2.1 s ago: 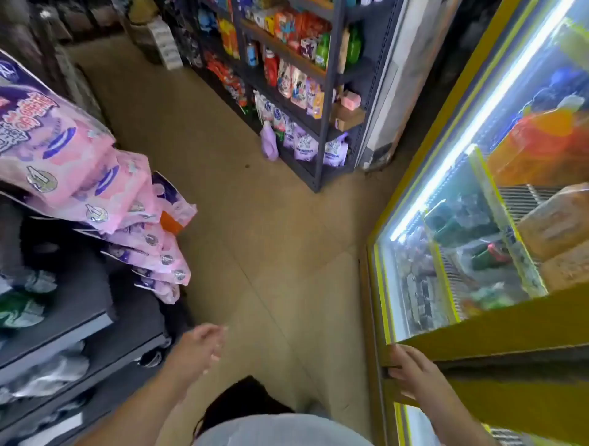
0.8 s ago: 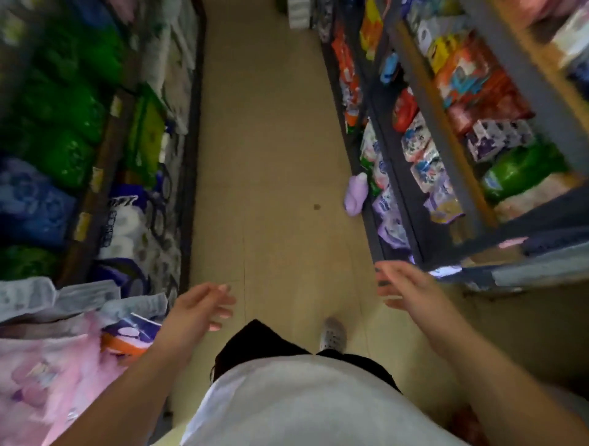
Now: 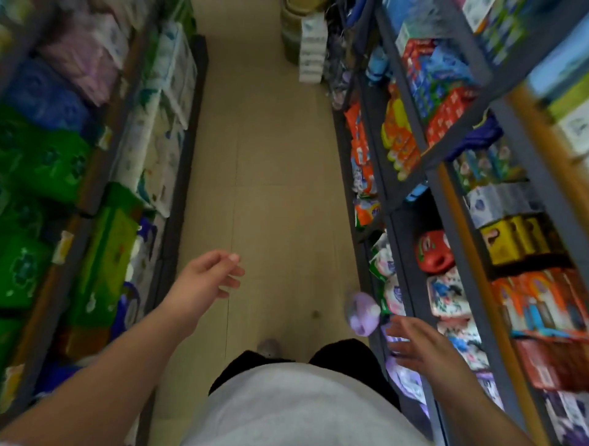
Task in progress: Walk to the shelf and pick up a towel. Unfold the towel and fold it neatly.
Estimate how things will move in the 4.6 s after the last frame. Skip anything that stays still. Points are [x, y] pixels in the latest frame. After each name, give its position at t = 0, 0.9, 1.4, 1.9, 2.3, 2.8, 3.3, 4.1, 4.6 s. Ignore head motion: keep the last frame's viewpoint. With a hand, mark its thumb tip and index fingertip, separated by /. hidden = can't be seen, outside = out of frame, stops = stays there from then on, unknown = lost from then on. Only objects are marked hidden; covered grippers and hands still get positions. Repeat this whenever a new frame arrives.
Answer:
left hand: [235, 255]/[242, 261] [240, 43]/[245, 50] outside outside outside outside outside outside outside
right hand: [402, 322]/[388, 324] [330, 17]/[324, 23] outside outside outside outside outside outside outside

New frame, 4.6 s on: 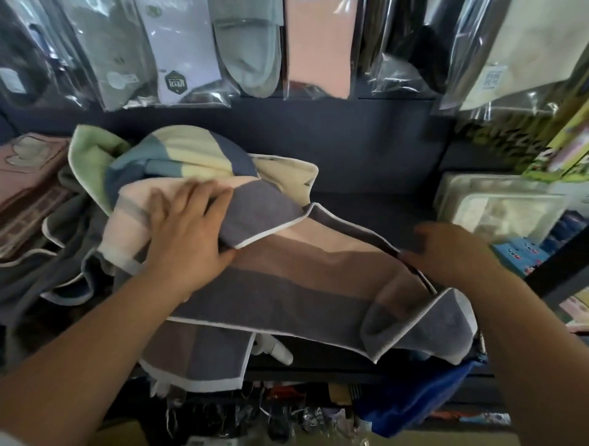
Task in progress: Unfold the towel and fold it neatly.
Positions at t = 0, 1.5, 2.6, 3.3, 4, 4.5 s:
grey, peach and brown striped towel: [299, 271] [277, 264] [282, 261] [341, 261] [332, 257] [307, 240]
left hand: [236, 253]/[226, 194] [178, 249]/[134, 182] [79, 106]/[85, 141] [240, 178]/[257, 182] [213, 343]/[199, 305] [315, 283]/[312, 279]
right hand: [398, 251]/[412, 247] [325, 253]/[340, 228] [301, 259]/[310, 222] [256, 244]/[258, 225] [276, 216]/[271, 203] [349, 173]/[336, 160]

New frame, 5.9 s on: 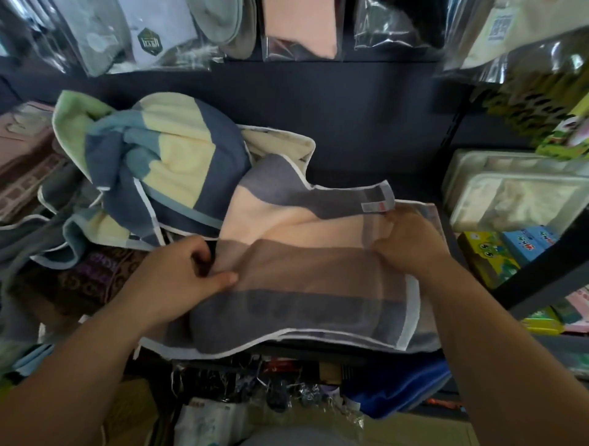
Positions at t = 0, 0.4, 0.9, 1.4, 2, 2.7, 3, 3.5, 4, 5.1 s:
grey, peach and brown striped towel: [313, 262] [309, 263] [248, 213] [262, 229] [253, 208] [278, 235] [269, 244] [287, 273] [285, 271] [224, 373]
left hand: [236, 275]/[210, 265] [266, 170]/[249, 173] [174, 76]/[161, 80] [269, 196]/[245, 185] [323, 277]/[309, 288] [281, 222]/[262, 207] [230, 205]/[208, 181] [223, 245]/[196, 223] [245, 177]/[241, 170] [115, 288]/[100, 296]
right hand: [373, 232]/[379, 226] [378, 235]/[386, 234] [322, 207]/[330, 176] [323, 215]/[318, 206] [344, 187]/[343, 168] [334, 231]/[342, 200] [321, 255]/[324, 231] [367, 237]/[383, 218] [391, 238]/[404, 241] [394, 313]/[392, 328]

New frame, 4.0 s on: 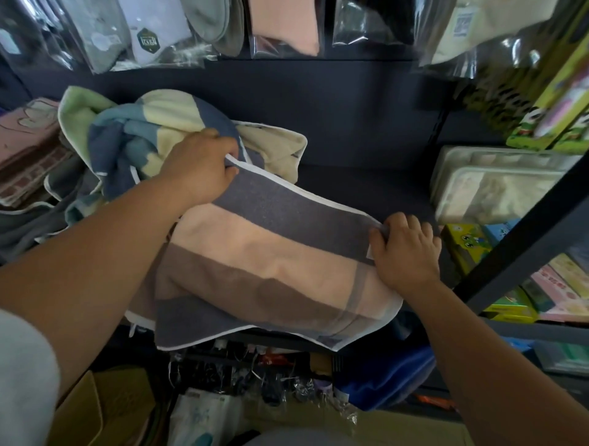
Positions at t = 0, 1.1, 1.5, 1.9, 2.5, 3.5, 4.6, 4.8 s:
grey, peach and brown striped towel: [271, 257] [203, 340] [194, 378] [211, 349] [247, 386] [253, 392] [257, 361] [241, 368]
left hand: [235, 168]/[232, 161] [109, 263]/[94, 266] [116, 291]/[117, 284] [90, 303]/[105, 298] [216, 311]/[206, 325] [255, 333]/[266, 343] [206, 301]/[218, 305] [200, 285]/[208, 293]
right hand: [374, 228]/[387, 232] [362, 289]/[358, 301] [358, 330]/[358, 320] [370, 330]/[370, 345] [301, 339]/[307, 342] [260, 352]/[264, 345] [304, 344]/[346, 345] [321, 302]/[334, 282]

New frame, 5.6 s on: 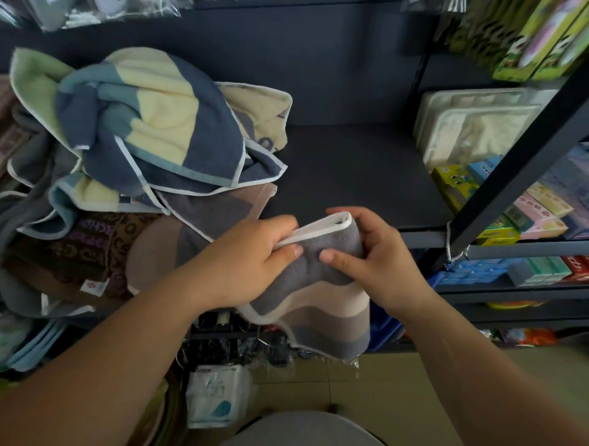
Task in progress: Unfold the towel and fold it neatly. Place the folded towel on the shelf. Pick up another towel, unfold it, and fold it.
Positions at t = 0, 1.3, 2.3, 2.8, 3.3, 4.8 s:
grey, peach and brown striped towel: [318, 290] [352, 187] [358, 174] [376, 165] [357, 166] [357, 166]
left hand: [303, 243]/[282, 253] [308, 92]/[295, 98] [335, 173]/[318, 148] [358, 164]/[345, 139] [232, 148]/[217, 124] [110, 186]/[100, 172]
right hand: [323, 254]/[326, 217] [446, 244]/[445, 245] [344, 185]/[348, 161] [357, 179]/[375, 151] [310, 162]/[320, 138] [264, 71]/[255, 93]

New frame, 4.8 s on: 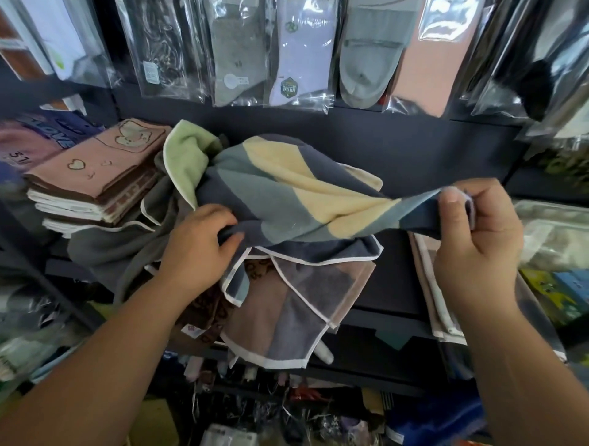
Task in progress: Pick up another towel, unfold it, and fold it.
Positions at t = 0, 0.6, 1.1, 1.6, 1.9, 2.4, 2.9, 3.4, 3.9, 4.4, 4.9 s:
blue, teal and yellow striped towel: [294, 198] [277, 199] [309, 186] [289, 190] [271, 190] [277, 189] [268, 193] [289, 194] stops
light green and grey towel: [187, 161] [187, 161] [187, 161] [187, 161] [187, 161] [163, 195] [154, 185] [185, 295] [169, 432] outside outside
left hand: [237, 237]/[232, 223] [284, 246]/[286, 243] [232, 210]/[227, 181] [220, 179]/[240, 173] [220, 178]/[223, 184] [173, 229]/[143, 192] [136, 136]/[142, 137] [211, 271]/[237, 263] [205, 324]/[225, 310] outside [267, 387]/[276, 407]
right hand: [450, 189]/[444, 206] [279, 261]/[287, 229] [396, 174]/[383, 189] [362, 203]/[343, 176] [293, 255]/[299, 204] [355, 200]/[349, 179] [274, 252]/[279, 211] [290, 226]/[291, 205] [298, 254]/[296, 209] [316, 427]/[313, 412] [401, 424]/[452, 414]

